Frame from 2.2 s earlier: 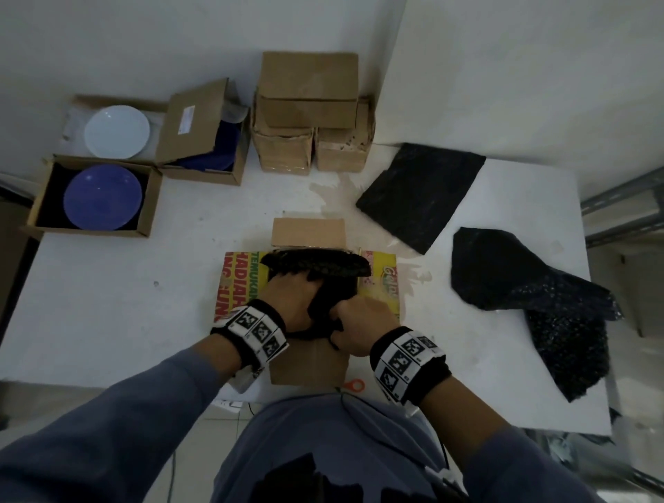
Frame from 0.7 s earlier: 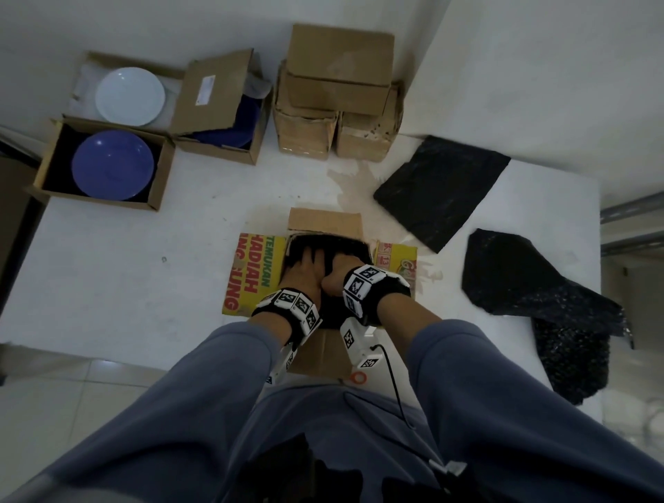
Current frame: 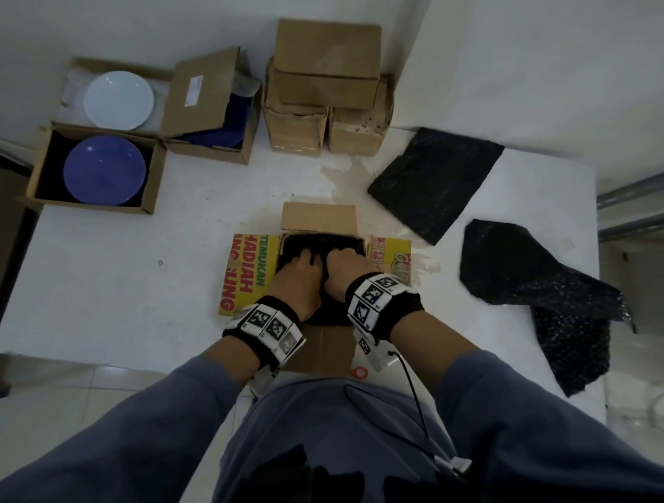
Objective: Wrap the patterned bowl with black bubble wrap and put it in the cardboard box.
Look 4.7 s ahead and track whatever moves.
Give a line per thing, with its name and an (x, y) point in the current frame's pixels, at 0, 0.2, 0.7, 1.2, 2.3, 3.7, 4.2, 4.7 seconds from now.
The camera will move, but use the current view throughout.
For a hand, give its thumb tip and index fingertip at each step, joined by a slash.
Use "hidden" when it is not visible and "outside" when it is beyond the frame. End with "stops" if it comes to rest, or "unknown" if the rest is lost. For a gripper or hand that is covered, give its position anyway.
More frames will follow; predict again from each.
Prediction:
cardboard box with yellow printed flaps: (319, 282) (319, 282) (319, 282) (319, 282) (320, 283) (325, 277) (335, 295) (330, 286)
black bubble wrap bundle: (323, 272) (324, 269) (323, 268) (321, 274) (321, 273) (326, 274) (331, 293) (330, 282)
left hand: (311, 287)/(319, 253) (312, 289)/(317, 249) (312, 298)/(320, 251) (307, 304)/(318, 291) (314, 345)/(312, 306) (276, 296)/(280, 302) (281, 274)/(301, 264) (331, 323)/(327, 304)
right hand: (331, 275)/(334, 268) (327, 281)/(334, 265) (322, 284)/(328, 267) (338, 294)/(339, 291) (314, 314)/(334, 313) (353, 309)/(344, 306) (369, 299)/(369, 293) (355, 289)/(356, 284)

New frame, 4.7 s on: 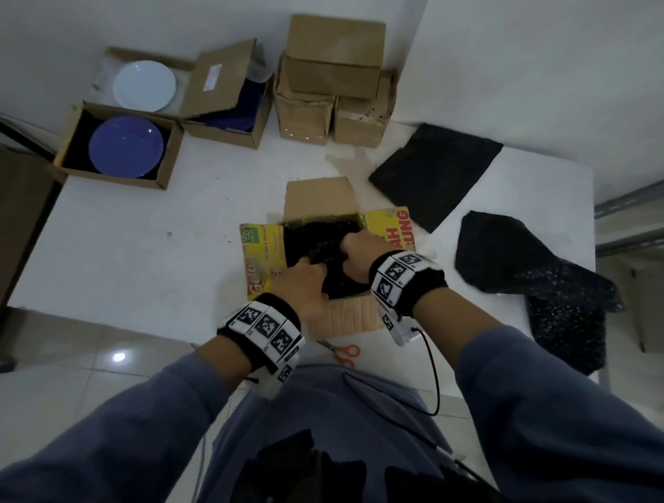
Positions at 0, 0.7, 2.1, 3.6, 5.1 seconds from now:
black bubble wrap bundle: (326, 253) (326, 250) (327, 251) (327, 252) (323, 238)
left hand: (324, 291)/(322, 276) (323, 256)/(310, 231) (319, 265)/(312, 221) (295, 251)/(309, 227) (287, 224)/(282, 177)
right hand: (349, 260)/(351, 258) (335, 247)/(339, 244) (336, 251)/(331, 224) (345, 246)/(340, 232) (338, 289)/(342, 281)

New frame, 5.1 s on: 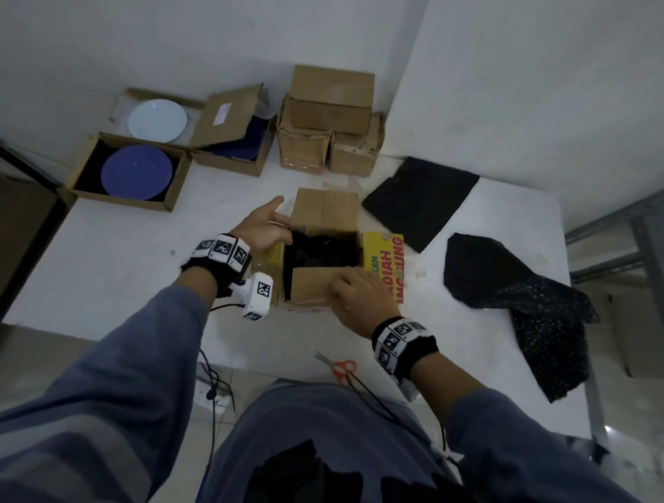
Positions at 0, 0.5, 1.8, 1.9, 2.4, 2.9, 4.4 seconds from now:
cardboard box with yellow printed flaps: (324, 261) (320, 266) (324, 250) (321, 250) (321, 251) (323, 250) (329, 189)
left hand: (289, 239)/(285, 198) (302, 295)/(304, 256) (317, 295)/(314, 272) (317, 292)/(314, 272) (304, 275)/(310, 253) (310, 287)/(323, 258) (343, 228)/(349, 185)
right hand: (336, 300)/(340, 293) (338, 307)/(340, 260) (369, 266)/(378, 246) (357, 267)/(358, 242) (328, 286)/(339, 254) (324, 295)/(340, 254) (364, 294)/(365, 267)

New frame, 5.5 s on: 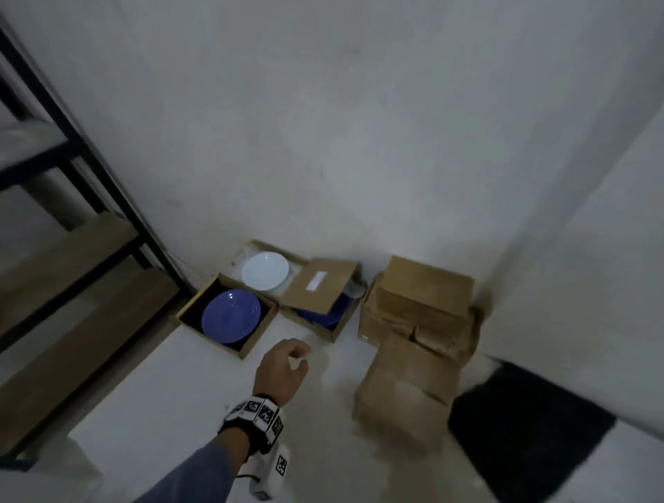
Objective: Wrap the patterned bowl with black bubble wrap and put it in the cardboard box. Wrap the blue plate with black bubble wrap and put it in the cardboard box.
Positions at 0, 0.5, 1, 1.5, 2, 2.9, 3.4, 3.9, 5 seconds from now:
Malkist cardboard box with blue plate: (324, 301) hidden hidden hidden hidden outside outside outside outside
square black bubble wrap sheet: (527, 430) (527, 430) (527, 430) (527, 430) (527, 430) (527, 430) (527, 430) (527, 430) (505, 416)

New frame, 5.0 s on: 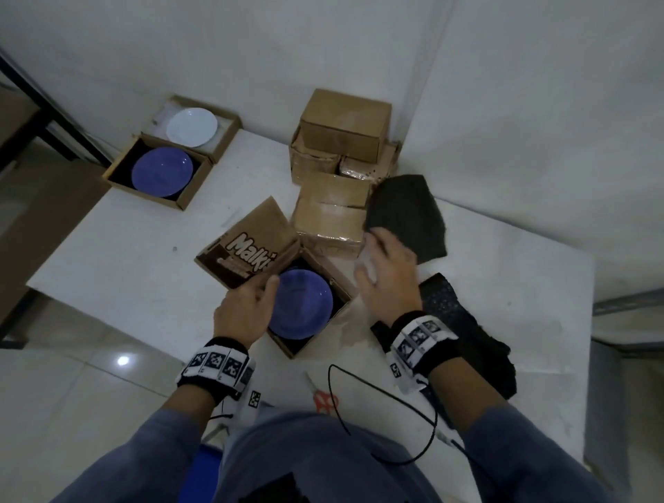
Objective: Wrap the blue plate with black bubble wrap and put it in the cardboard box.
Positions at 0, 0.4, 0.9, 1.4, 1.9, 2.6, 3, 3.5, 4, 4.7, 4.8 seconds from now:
Malkist cardboard box with blue plate: (295, 297) (277, 277) (268, 275) (270, 278) (290, 301) stops
square black bubble wrap sheet: (407, 218) (335, 277) (308, 300) (292, 311) (300, 308) (296, 311) (296, 315) (295, 311) (299, 316) stops
left hand: (277, 280)/(273, 282) (281, 303)/(263, 274) (255, 317)/(248, 282) (261, 325)/(233, 282) (291, 343)/(277, 307) (271, 348)/(276, 281) (271, 335)/(281, 282) (268, 328)/(279, 291) (270, 323)/(276, 280) (269, 328)/(282, 290) (267, 327)/(281, 289)
right hand: (361, 263)/(365, 235) (291, 352)/(283, 338) (289, 343)/(293, 334) (311, 321)/(316, 277) (318, 320)/(314, 289) (319, 315)/(308, 280) (319, 304)/(302, 271) (320, 310)/(308, 281) (313, 300)/(303, 272) (315, 311)/(307, 287) (316, 308)/(308, 283)

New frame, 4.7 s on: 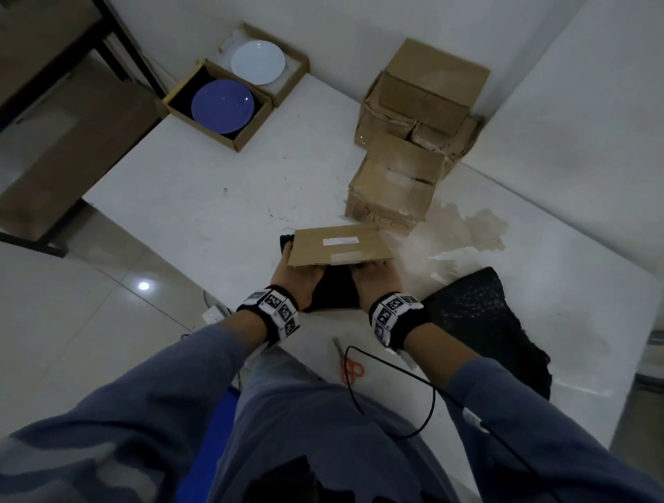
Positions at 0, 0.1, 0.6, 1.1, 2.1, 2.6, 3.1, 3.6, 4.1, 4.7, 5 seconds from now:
square black bubble wrap sheet: (335, 285) (337, 283) (338, 287) (337, 288) (337, 280) (336, 270) stops
left hand: (309, 288)/(328, 253) (309, 287)/(328, 252) (310, 277)/(324, 244) (308, 285)/(326, 246) (304, 288)/(316, 265) (307, 286)/(305, 260) (302, 290)/(311, 265) (309, 289)/(307, 257) (304, 293)/(302, 250) (300, 289)/(314, 238) (300, 285)/(324, 248)
right hand: (358, 280)/(353, 255) (360, 278)/(355, 252) (361, 268)/(358, 242) (358, 263)/(361, 244) (369, 271)/(363, 250) (366, 247)/(366, 201) (365, 231)/(373, 199) (364, 235)/(372, 204) (362, 236)/(373, 207) (362, 237)/(374, 210) (364, 236)/(375, 204)

